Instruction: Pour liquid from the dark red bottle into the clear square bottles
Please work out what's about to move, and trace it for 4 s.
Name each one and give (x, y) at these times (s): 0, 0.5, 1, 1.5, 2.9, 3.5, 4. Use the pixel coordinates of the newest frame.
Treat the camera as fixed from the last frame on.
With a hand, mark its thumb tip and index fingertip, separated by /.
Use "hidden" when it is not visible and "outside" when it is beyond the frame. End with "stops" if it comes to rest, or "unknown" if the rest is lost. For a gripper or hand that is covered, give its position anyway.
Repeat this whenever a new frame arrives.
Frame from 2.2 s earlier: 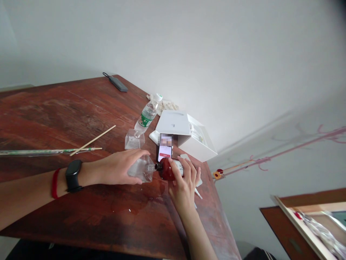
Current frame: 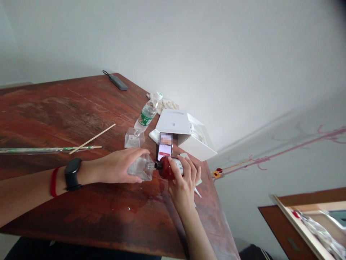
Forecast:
left hand: (141, 179)/(150, 155) (141, 180)/(150, 155) (140, 180)/(150, 155) (140, 180)/(150, 154) (140, 178)/(150, 154) (139, 181)/(150, 164) (143, 177)/(146, 157)
right hand: (175, 175)/(169, 159) (176, 175)/(169, 159) (176, 176)/(168, 159) (177, 178)/(168, 159) (170, 177)/(169, 157) (164, 174)/(174, 156) (163, 170)/(179, 155)

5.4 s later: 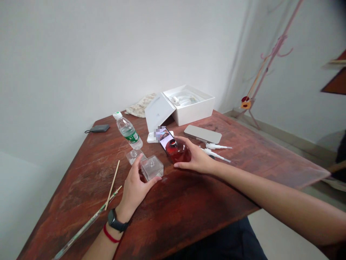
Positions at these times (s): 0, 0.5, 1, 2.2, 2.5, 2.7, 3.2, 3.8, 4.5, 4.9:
left hand: (158, 175)/(141, 155) (155, 176)/(148, 159) (154, 176)/(148, 159) (147, 170)/(142, 156) (133, 165)/(127, 155) (130, 162)/(121, 152) (140, 165)/(134, 154) (140, 167)/(134, 154) stops

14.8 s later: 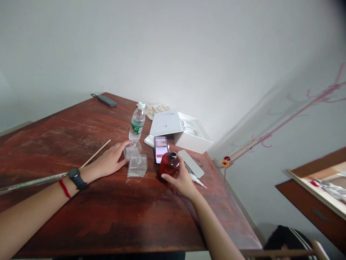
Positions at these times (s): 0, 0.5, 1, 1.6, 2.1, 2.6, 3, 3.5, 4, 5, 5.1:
dark red bottle: (170, 165) (170, 165) (171, 164) (171, 165) (171, 165) (174, 162) (179, 160) (179, 160) (177, 160) (174, 161) (173, 161)
clear square bottle: (132, 150) (132, 150) (132, 150) (133, 148) (139, 150) (163, 194) (160, 188) (155, 174) (152, 171) stops
left hand: (129, 157)/(132, 144) (127, 156)/(132, 142) (126, 156)/(131, 142) (129, 151)/(130, 140) (132, 160)/(131, 141) (150, 208)/(162, 188) (149, 197)/(159, 180) (147, 182)/(153, 167) (145, 179)/(151, 164) (143, 180)/(150, 166) (142, 180)/(151, 165)
right hand: (162, 176)/(172, 153) (161, 176)/(172, 151) (162, 175)/(172, 150) (161, 177)/(172, 152) (161, 176)/(173, 151) (163, 171)/(176, 151) (167, 165)/(182, 149) (167, 166)/(181, 150) (166, 167)/(180, 150) (163, 170)/(175, 151) (163, 170)/(175, 151)

